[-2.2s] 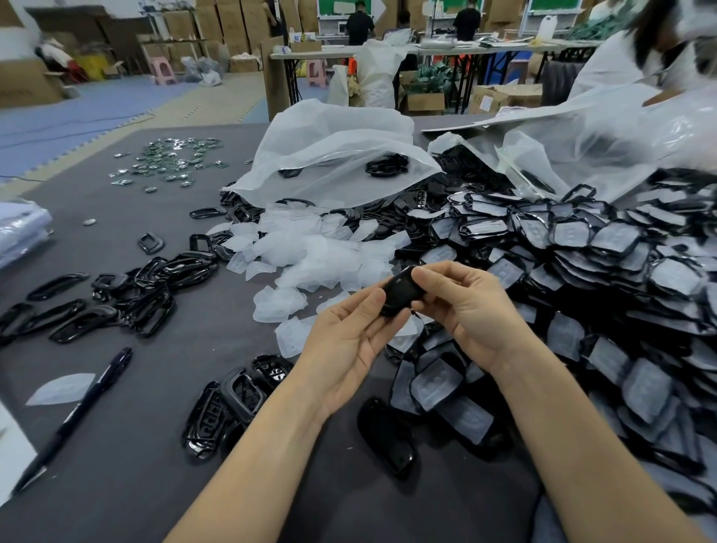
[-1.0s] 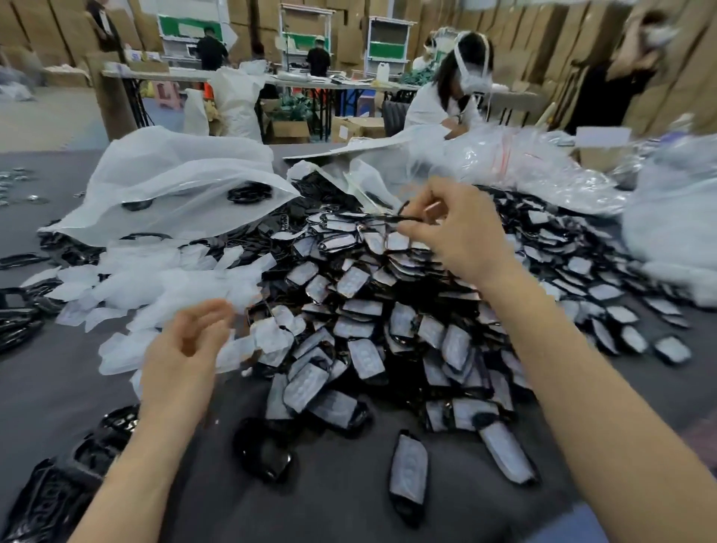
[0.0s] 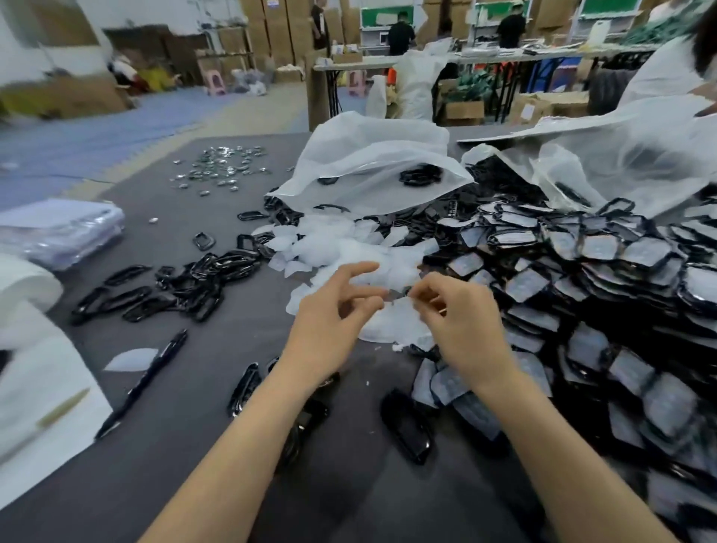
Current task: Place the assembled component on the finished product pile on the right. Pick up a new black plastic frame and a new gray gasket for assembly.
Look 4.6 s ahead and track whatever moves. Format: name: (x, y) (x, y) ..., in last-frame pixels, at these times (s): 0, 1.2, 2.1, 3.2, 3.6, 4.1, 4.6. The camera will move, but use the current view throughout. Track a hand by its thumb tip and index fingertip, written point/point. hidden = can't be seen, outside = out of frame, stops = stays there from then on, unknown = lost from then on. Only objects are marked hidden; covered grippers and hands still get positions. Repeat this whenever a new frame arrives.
black plastic frame: hidden (413, 307) (421, 307) (398, 310) (391, 302) (389, 296) (389, 293)
dark gray button insert: hidden hidden hidden (421, 285) (434, 286) (407, 294) (411, 292)
left hand: (380, 300)/(386, 270) (304, 344)/(297, 327) (349, 319)/(344, 305) (402, 298)/(404, 278) (387, 296)/(390, 292) (384, 292)/(390, 294) (390, 305)/(388, 300)
right hand: (418, 299)/(410, 296) (418, 295)/(420, 284) (427, 298)/(417, 294) (412, 299)/(406, 299) (420, 303)/(446, 312) (398, 311)/(428, 320) (415, 301)/(411, 274)

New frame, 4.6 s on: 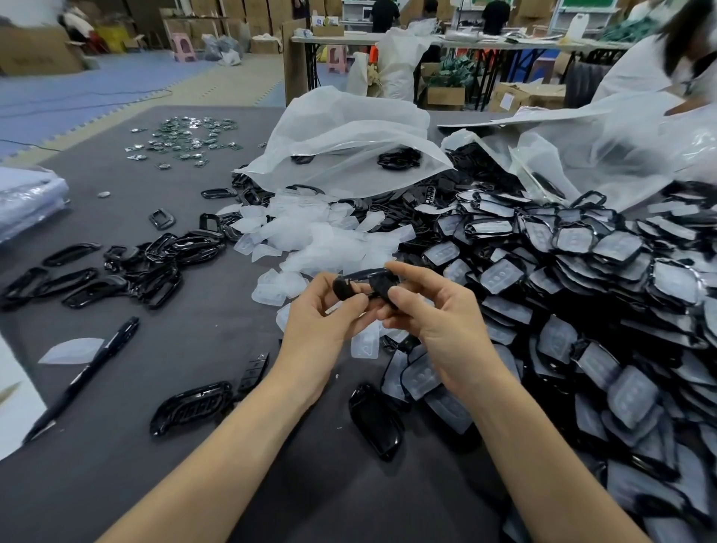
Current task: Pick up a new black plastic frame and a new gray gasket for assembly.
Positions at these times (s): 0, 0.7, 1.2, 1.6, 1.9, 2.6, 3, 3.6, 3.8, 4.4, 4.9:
black plastic frame: (361, 284) (367, 283) (367, 288) (366, 289) (366, 290) (363, 288) (361, 282) (380, 296) (382, 296) (386, 297) (384, 283)
dark gray button insert: (384, 283) (393, 274) (407, 267) (411, 259) (410, 261) (409, 265) (412, 269) (390, 281) (389, 286) (389, 295) (384, 283)
left hand: (362, 296)/(360, 292) (360, 285)/(370, 293) (367, 292)/(366, 263) (368, 293)/(365, 256) (368, 294)/(364, 259) (363, 292)/(363, 256) (362, 287)/(358, 250) (368, 295)/(378, 277) (368, 298)/(380, 279) (376, 302)/(387, 277) (353, 279)/(372, 284)
right hand: (388, 293)/(384, 265) (392, 290)/(399, 283) (402, 277)/(409, 271) (412, 276)/(410, 270) (410, 275)/(406, 271) (408, 276)/(408, 275) (410, 279)/(409, 276) (413, 282)/(394, 270) (419, 285)/(396, 273) (401, 300)/(392, 274) (411, 291)/(406, 282)

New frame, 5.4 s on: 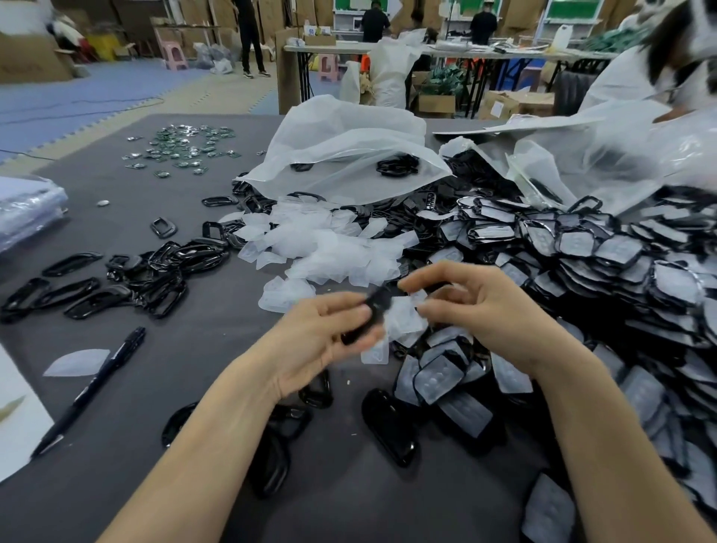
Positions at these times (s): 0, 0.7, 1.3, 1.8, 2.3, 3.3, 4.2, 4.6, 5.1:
black plastic frame: (371, 312) (336, 291) (374, 307) (370, 306) (371, 307) (385, 312) (407, 323) (413, 324) (410, 332)
dark gray button insert: (373, 309) (336, 288) (374, 304) (370, 302) (371, 304) (386, 309) (407, 320) (413, 322) (411, 330)
translucent gray gasket: hidden hidden (448, 291) (433, 295) (439, 290) (413, 314) (405, 320) (413, 322) (412, 330)
left hand: (369, 312)/(379, 306) (333, 286)/(334, 276) (372, 305)/(372, 295) (368, 304)/(367, 292) (370, 306)/(369, 296) (386, 313)/(381, 303) (418, 312)/(404, 308) (410, 315)/(414, 309) (401, 317)/(411, 311)
right hand: (415, 312)/(400, 294) (388, 312)/(382, 294) (444, 280)/(440, 277) (438, 284)/(438, 286) (444, 283)/(464, 281) (411, 302)/(415, 291) (406, 307)/(420, 296) (414, 306)/(422, 301) (409, 298)/(407, 301)

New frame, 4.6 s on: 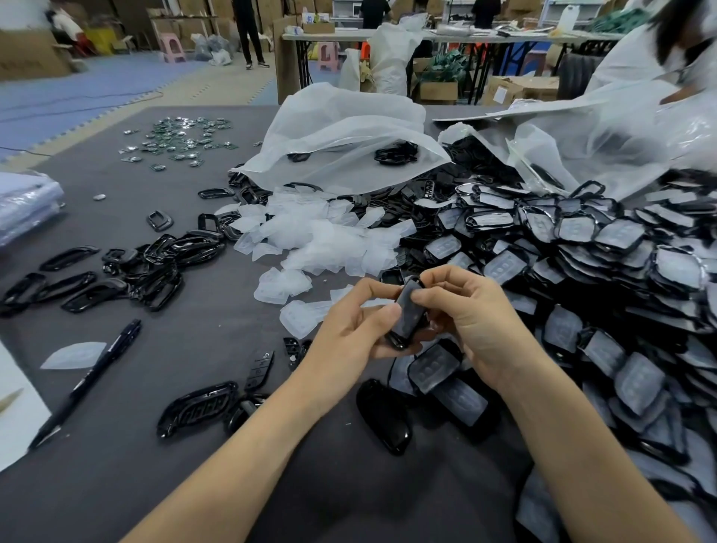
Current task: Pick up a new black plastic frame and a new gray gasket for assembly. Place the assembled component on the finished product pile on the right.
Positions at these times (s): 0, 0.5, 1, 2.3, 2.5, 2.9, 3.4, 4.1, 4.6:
black plastic frame: (407, 313) (404, 322) (407, 321) (398, 291) (403, 289) (415, 285) (518, 267) (652, 268) hidden
dark gray button insert: (407, 311) (405, 320) (407, 319) (398, 291) (403, 289) (415, 285) (518, 266) (652, 267) hidden
translucent gray gasket: (407, 311) (407, 320) (409, 319) hidden hidden hidden (520, 263) (650, 266) hidden
left hand: (403, 304)/(408, 298) (395, 307)/(404, 301) (401, 305)/(410, 296) (376, 287)/(400, 282) (380, 288)/(406, 278) (399, 305)/(411, 280) (354, 304)/(364, 258) (335, 319)/(348, 303) (330, 298)/(341, 266)
right hand: (409, 296)/(416, 290) (403, 287)/(401, 290) (403, 286)/(403, 292) (423, 284)/(434, 303) (430, 277)/(418, 291) (442, 261)/(450, 285) (542, 246)/(550, 250) (683, 263)/(675, 257) (416, 271)/(411, 273)

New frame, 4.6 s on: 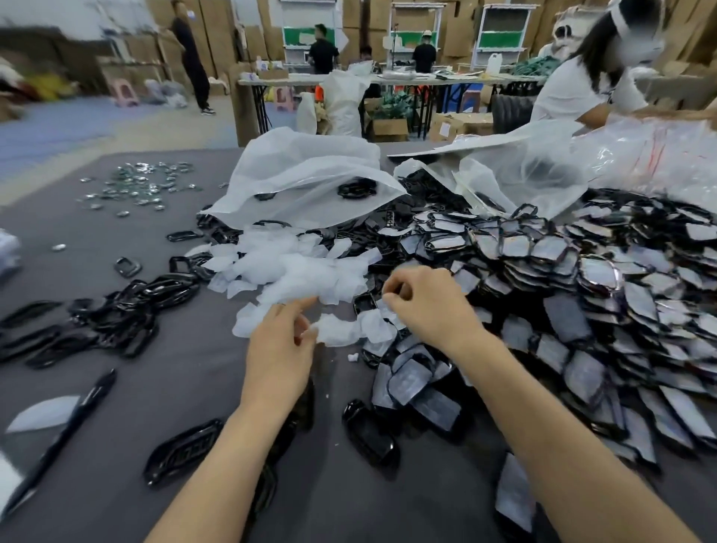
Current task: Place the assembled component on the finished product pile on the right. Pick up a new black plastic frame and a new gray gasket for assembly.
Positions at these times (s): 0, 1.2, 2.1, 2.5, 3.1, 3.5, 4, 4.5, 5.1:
black plastic frame: hidden (401, 314) (459, 297) (406, 308) hidden hidden hidden hidden (387, 308)
dark gray button insert: hidden (276, 388) (286, 387) (389, 300) (383, 300) (392, 298) (401, 304) (408, 309) (409, 299)
left hand: (311, 326)/(318, 294) (214, 303)/(213, 288) (283, 398)/(291, 377) (391, 304)/(400, 294) (369, 300)/(391, 296) (381, 303)/(402, 288) (389, 307)/(406, 284) (403, 313)/(406, 301) (370, 292)/(381, 285)
right hand: (387, 293)/(383, 295) (399, 286)/(402, 296) (450, 258)/(454, 270) (411, 292)/(406, 291) (386, 311)/(382, 314) (394, 298)/(390, 309) (426, 264)/(393, 310) (421, 268)/(391, 323) (408, 290)/(406, 294)

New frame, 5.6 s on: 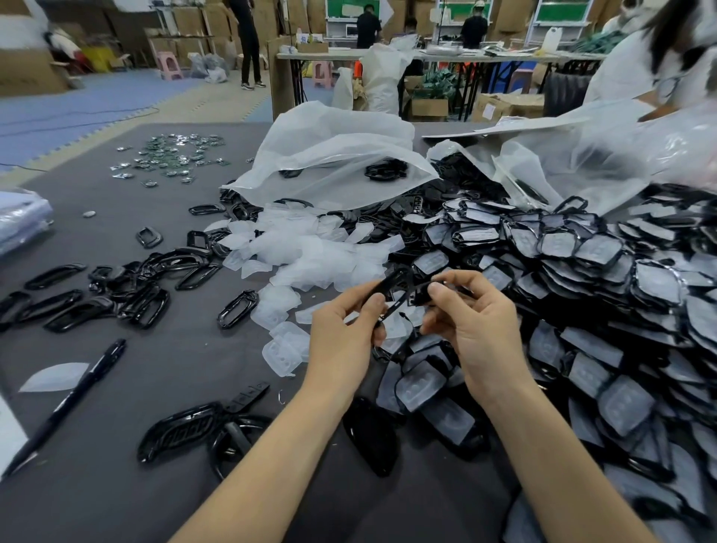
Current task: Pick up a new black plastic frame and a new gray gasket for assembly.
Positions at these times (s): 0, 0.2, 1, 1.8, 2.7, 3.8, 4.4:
black plastic frame: (391, 293) (386, 293) (391, 271) (399, 275) (393, 278) (411, 289) (410, 297)
dark gray button insert: (423, 293) (417, 293) (406, 284) (408, 291) (400, 295) (409, 292) (411, 301)
left hand: (378, 295)/(389, 280) (370, 294)/(380, 273) (380, 288)/(392, 272) (389, 295)/(394, 278) (391, 301)/(400, 290) (394, 294)/(408, 290) (399, 311)/(411, 277)
right hand: (431, 284)/(435, 282) (430, 285)/(436, 282) (412, 295)/(423, 294) (419, 303)/(431, 300) (418, 303)/(425, 295) (419, 287)/(426, 286) (422, 292)/(435, 282)

